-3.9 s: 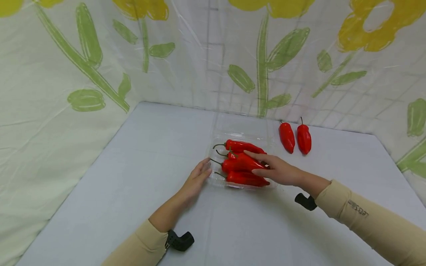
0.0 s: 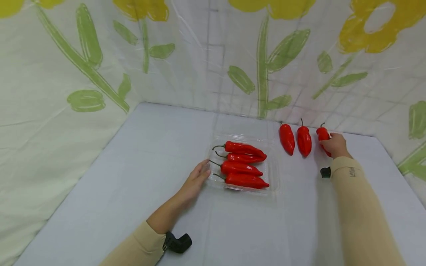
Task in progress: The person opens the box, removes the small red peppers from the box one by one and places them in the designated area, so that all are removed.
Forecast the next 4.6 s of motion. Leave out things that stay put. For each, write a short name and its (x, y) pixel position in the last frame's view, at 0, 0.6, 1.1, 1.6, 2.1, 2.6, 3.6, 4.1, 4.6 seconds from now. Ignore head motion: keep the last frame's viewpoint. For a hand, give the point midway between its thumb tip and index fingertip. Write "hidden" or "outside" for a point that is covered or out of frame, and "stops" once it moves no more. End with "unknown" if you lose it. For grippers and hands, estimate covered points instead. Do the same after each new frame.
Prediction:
right hand: (325, 139) (324, 139) (321, 140) (324, 140) (324, 138) (329, 126) (294, 117) (269, 128) (245, 143)

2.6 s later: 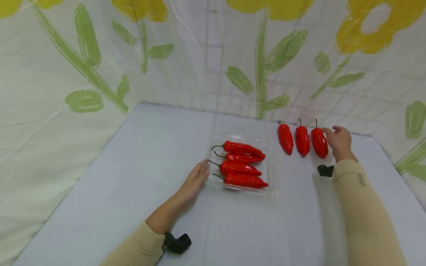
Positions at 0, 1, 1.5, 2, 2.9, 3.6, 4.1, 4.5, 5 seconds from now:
right hand: (327, 126) (292, 117) (267, 128) (244, 143) (232, 151) stops

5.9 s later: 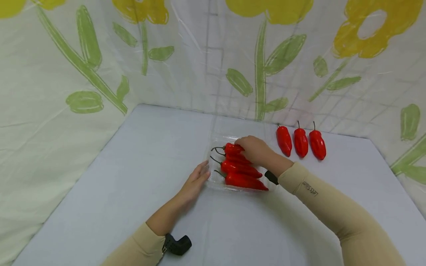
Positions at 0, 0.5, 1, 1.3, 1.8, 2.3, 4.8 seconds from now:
small red pepper: (238, 150) (237, 158) (239, 153) (241, 152) (246, 147) (263, 145) hidden
right hand: (234, 151) (232, 160) (233, 153) (236, 150) (243, 145) (262, 143) unknown

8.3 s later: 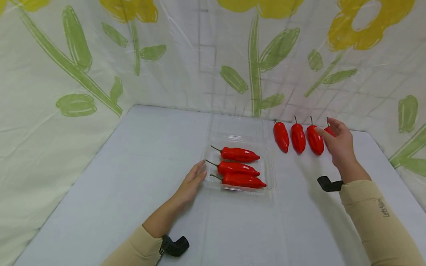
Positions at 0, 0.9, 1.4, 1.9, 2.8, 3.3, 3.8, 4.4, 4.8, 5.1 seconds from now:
right hand: (321, 120) (274, 130) (248, 139) (231, 150) (223, 165) (224, 169) (225, 171) (222, 169) stops

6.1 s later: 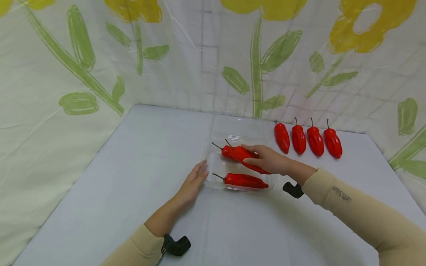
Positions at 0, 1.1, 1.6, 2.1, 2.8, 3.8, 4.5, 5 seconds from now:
small red pepper: (251, 160) (275, 156) (289, 163) (293, 172) (290, 176) stops
right hand: (240, 154) (270, 147) (284, 154) (290, 165) (290, 174) (290, 173) (291, 176) (290, 177)

